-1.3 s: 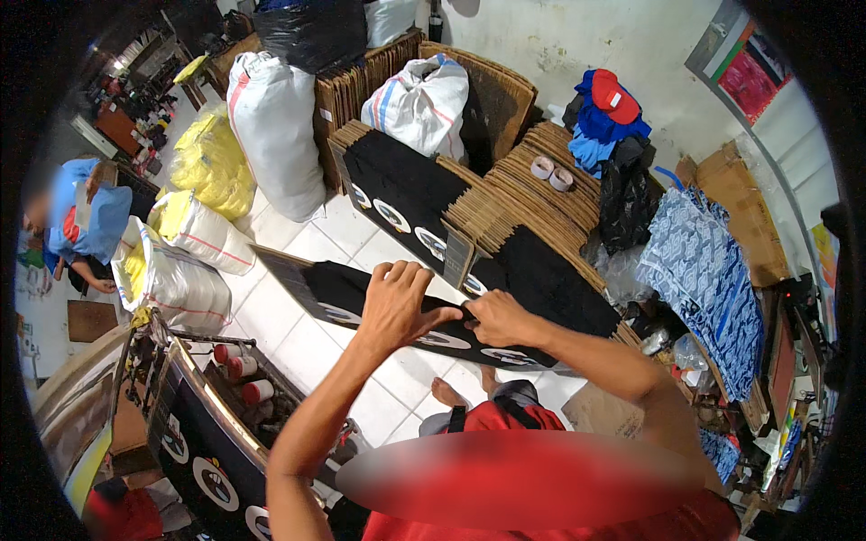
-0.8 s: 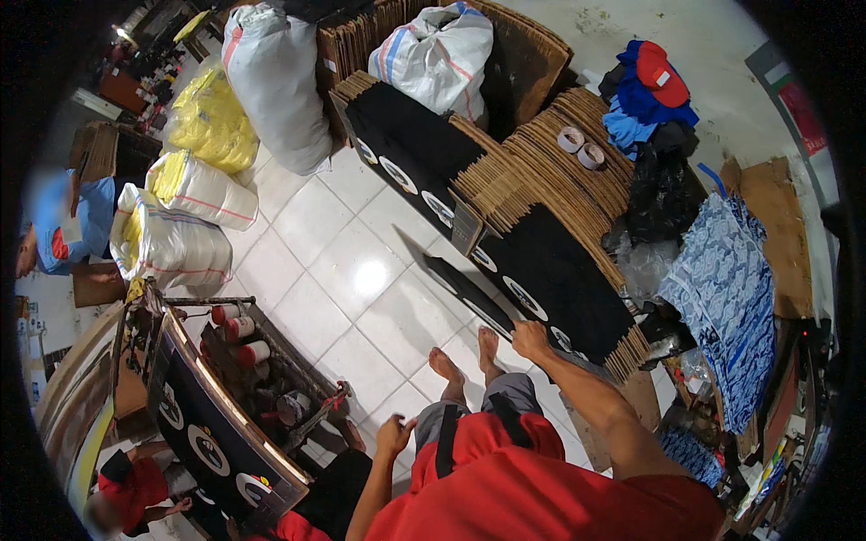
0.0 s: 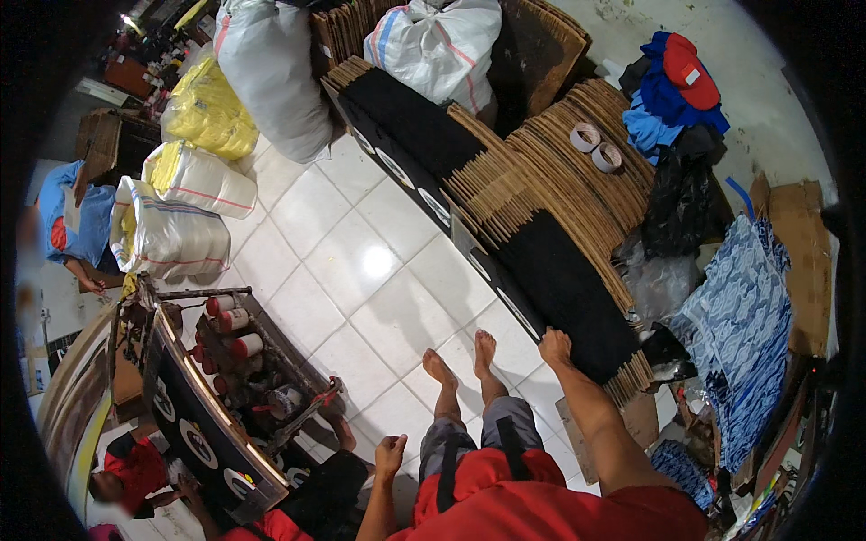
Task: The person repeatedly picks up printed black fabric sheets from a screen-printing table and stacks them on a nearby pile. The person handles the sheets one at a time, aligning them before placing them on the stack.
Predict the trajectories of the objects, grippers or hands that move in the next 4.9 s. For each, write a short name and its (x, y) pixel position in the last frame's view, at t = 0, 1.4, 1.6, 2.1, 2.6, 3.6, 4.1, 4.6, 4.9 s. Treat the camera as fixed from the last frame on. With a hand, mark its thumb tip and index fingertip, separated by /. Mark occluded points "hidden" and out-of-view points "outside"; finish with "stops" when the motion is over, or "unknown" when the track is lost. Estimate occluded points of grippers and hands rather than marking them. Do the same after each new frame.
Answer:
board with printed black fabric: (511, 300) (518, 305) (518, 305) (525, 311) (525, 311) (525, 311) hidden hidden hidden
left hand: (404, 437)/(400, 442) (392, 445)/(392, 450) (387, 442)/(386, 447) (388, 433)/(386, 438) (363, 405)/(361, 408) (367, 385)/(371, 391) (394, 372)/(403, 380) (389, 365)/(398, 372) (386, 369)/(397, 376)
right hand: (549, 338)/(548, 335) (554, 330)/(554, 325) (554, 329)/(555, 324) (526, 363)/(531, 354) (510, 399)/(514, 392) (487, 283)/(490, 285) (453, 235)/(456, 240) (476, 246)/(479, 245) (443, 235)/(442, 239)

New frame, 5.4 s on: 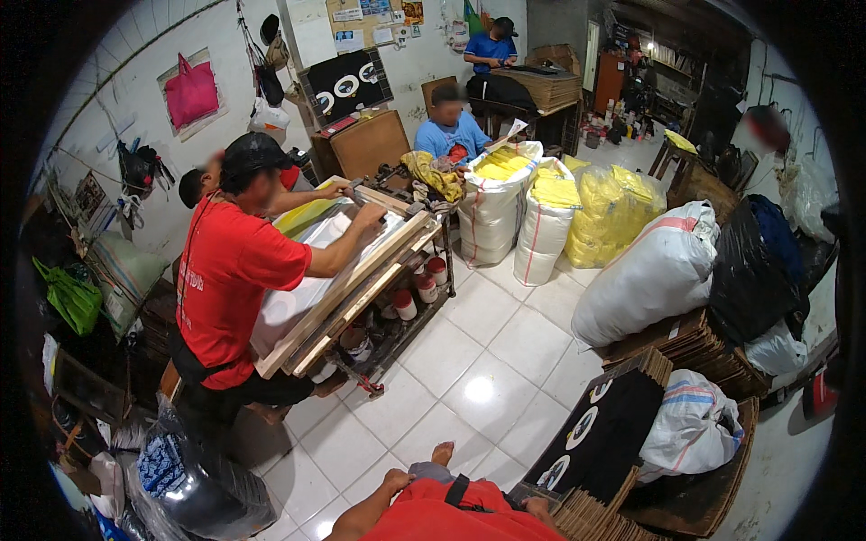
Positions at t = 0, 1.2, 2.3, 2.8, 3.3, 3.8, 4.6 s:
right hand: (523, 505)/(523, 509) (528, 495)/(525, 499) (520, 502)/(520, 501) (522, 496)/(520, 499) (524, 492)/(523, 497) stops

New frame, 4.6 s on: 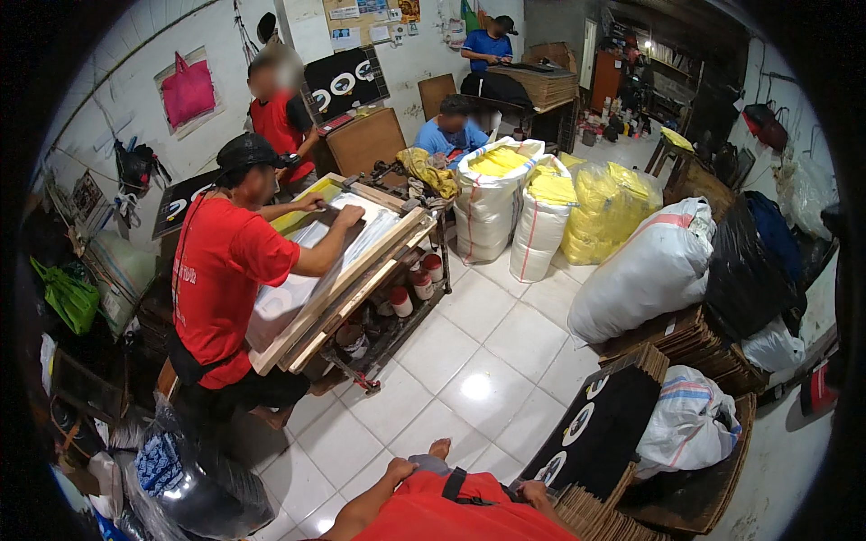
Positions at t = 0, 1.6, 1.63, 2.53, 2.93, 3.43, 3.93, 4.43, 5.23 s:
board with printed black fabric: hidden hidden hidden hidden hidden hidden hidden (336, 327) (338, 264)
left hand: (419, 465)/(409, 470) (420, 464)/(410, 469) (420, 464)/(409, 469) (404, 466)/(399, 475) (383, 448)/(377, 453) (394, 408)/(392, 413) (368, 425)/(367, 431) (289, 377)/(284, 380) (254, 369)/(251, 369)
right hand: (522, 485)/(517, 489) (519, 488)/(518, 489) (518, 488)/(517, 489) (518, 492)/(516, 493) (495, 450)/(493, 453) (497, 477)/(498, 479) (508, 449)/(505, 450) (393, 356)/(393, 359) (392, 317)/(395, 307)

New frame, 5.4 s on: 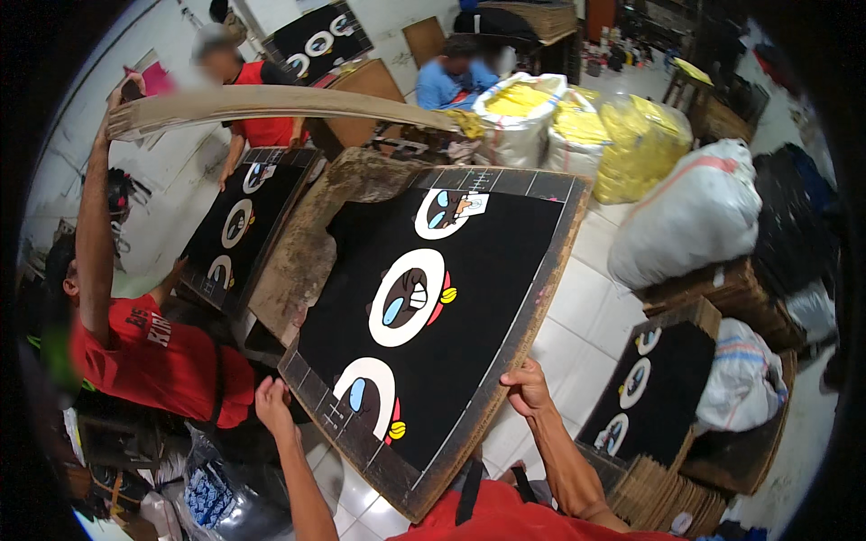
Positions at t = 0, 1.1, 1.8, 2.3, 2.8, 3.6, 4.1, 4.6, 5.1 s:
board with printed black fabric: (409, 298) (587, 392) (553, 456) (549, 476) (572, 502) (558, 453) (584, 463) (612, 423) (626, 396)
left hand: (279, 383)/(272, 378) (691, 210)/(588, 220) (603, 515)/(601, 495) (594, 518)/(588, 493) (602, 521)/(599, 498) (569, 452)/(579, 413) (409, 483)/(401, 477) (457, 483)/(453, 485) (429, 479)/(425, 480)
right hand: (504, 378)/(506, 361) (534, 526)/(536, 511) (587, 528)/(577, 519) (623, 523)/(623, 522) outside (579, 486)/(587, 481) (612, 479)/(614, 474) (636, 442)/(639, 440) (643, 413)/(647, 413)

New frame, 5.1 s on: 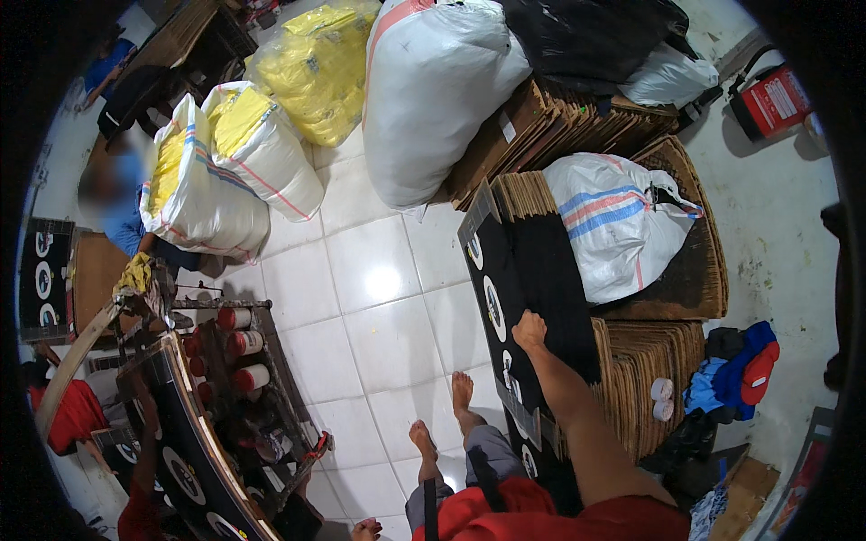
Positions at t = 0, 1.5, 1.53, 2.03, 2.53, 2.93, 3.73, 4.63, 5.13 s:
left hand: (372, 521)/(372, 522) (347, 486)/(346, 486) (346, 487)/(346, 487) (341, 474)/(341, 477) (339, 493)/(340, 494) (328, 512)/(324, 496) unknown
right hand: (522, 325)/(527, 320) (551, 468)/(564, 458) (550, 467)/(561, 458) (529, 461)/(541, 443) (514, 465)/(529, 452) (524, 498)/(530, 493) (545, 471)/(551, 460) (529, 465)/(532, 459) unknown

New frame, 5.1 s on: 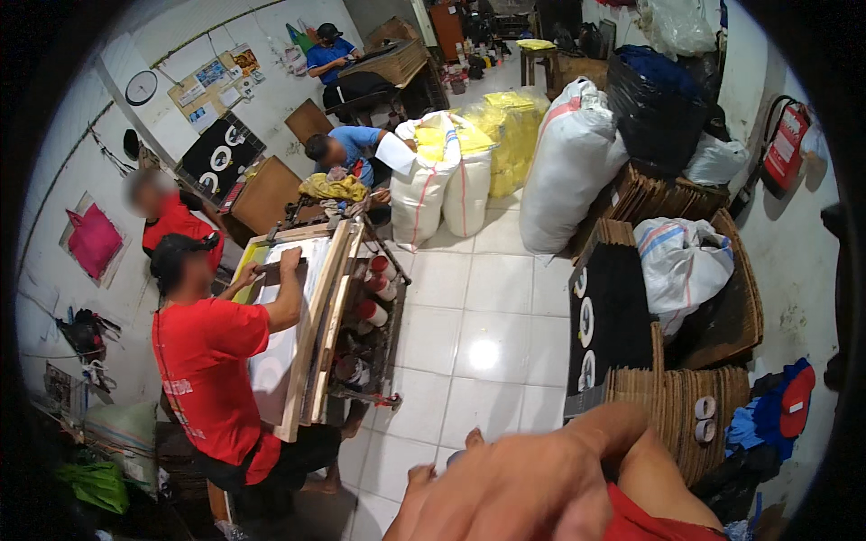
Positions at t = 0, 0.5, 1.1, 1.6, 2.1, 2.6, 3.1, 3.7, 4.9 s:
left hand: (435, 465)/(436, 469) (440, 483)/(439, 488) (445, 475)/(445, 480) (452, 476)/(451, 484) (456, 480)/(452, 488) (458, 477)/(454, 483) (455, 478)/(453, 485) (453, 481)/(451, 486) (388, 437)/(389, 441)
right hand: outside outside (521, 407)/(532, 406) (579, 474)/(586, 472) (568, 423)/(568, 424) (581, 454)/(582, 452) (572, 431)/(571, 434) (568, 446)/(571, 445) (525, 435)/(526, 438)

